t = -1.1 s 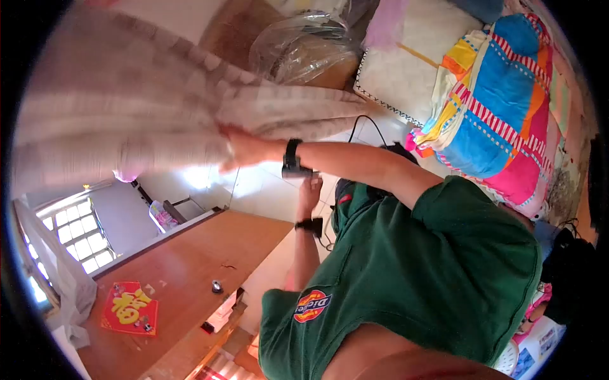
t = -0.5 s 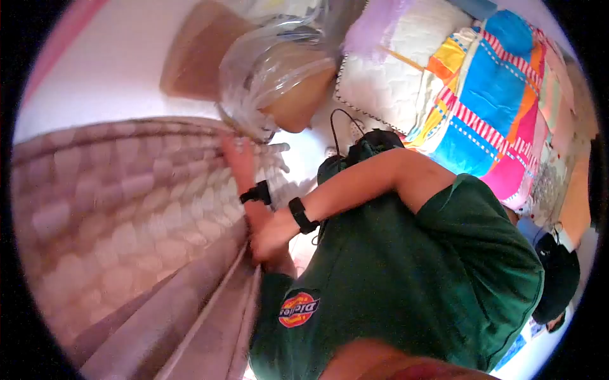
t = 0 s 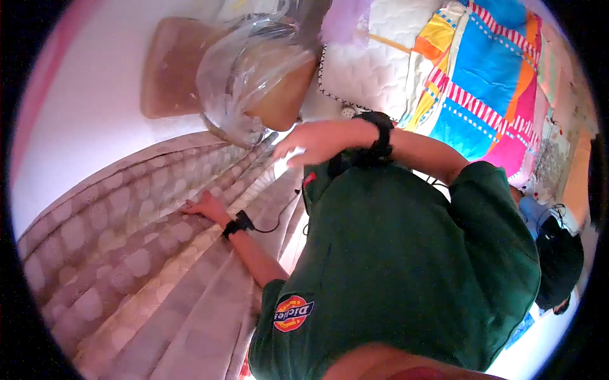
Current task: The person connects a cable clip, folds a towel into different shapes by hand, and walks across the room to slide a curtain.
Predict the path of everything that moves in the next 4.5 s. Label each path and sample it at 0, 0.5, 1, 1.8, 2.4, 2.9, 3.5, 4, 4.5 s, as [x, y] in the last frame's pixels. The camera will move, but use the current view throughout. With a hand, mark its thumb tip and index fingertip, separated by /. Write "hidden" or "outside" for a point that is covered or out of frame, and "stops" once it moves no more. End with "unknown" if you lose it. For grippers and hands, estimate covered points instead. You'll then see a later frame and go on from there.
mauve patterned curtain: [157, 252] [152, 267] [156, 261] [159, 234] [177, 237] [192, 249] [205, 237] [192, 237] [220, 228]
left hand: [201, 193]/[186, 201] [213, 191]/[189, 207] [223, 187]/[203, 183] [259, 178]/[251, 171] [267, 201]/[258, 195] [303, 214]/[292, 211] [318, 206]/[310, 205] [316, 208]/[308, 208] [316, 220]/[306, 210]
right hand: [292, 167]/[279, 161] [321, 130]/[314, 127] [332, 129]/[325, 122] [476, 157]/[474, 150] [505, 257]/[503, 253] [510, 212]/[505, 209] [494, 204]/[488, 202] [461, 213]/[456, 212] [437, 169]/[435, 167]

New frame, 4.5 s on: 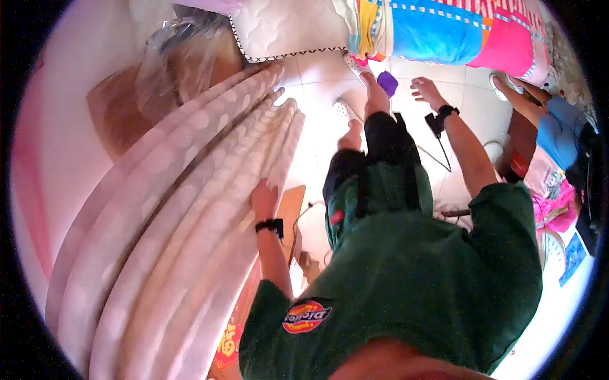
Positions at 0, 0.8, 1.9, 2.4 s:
mauve patterned curtain: [181, 223] [225, 174] [189, 248] [115, 161]
small purple towel: [387, 84] [385, 86] [258, 96] [223, 138]
left hand: [275, 188]/[264, 180] [304, 204]/[294, 201] [230, 171]/[226, 165] [250, 162]/[244, 158]
right hand: [412, 83]/[410, 81] [371, 89]/[371, 90] [260, 103]/[260, 100] [221, 142]/[220, 140]

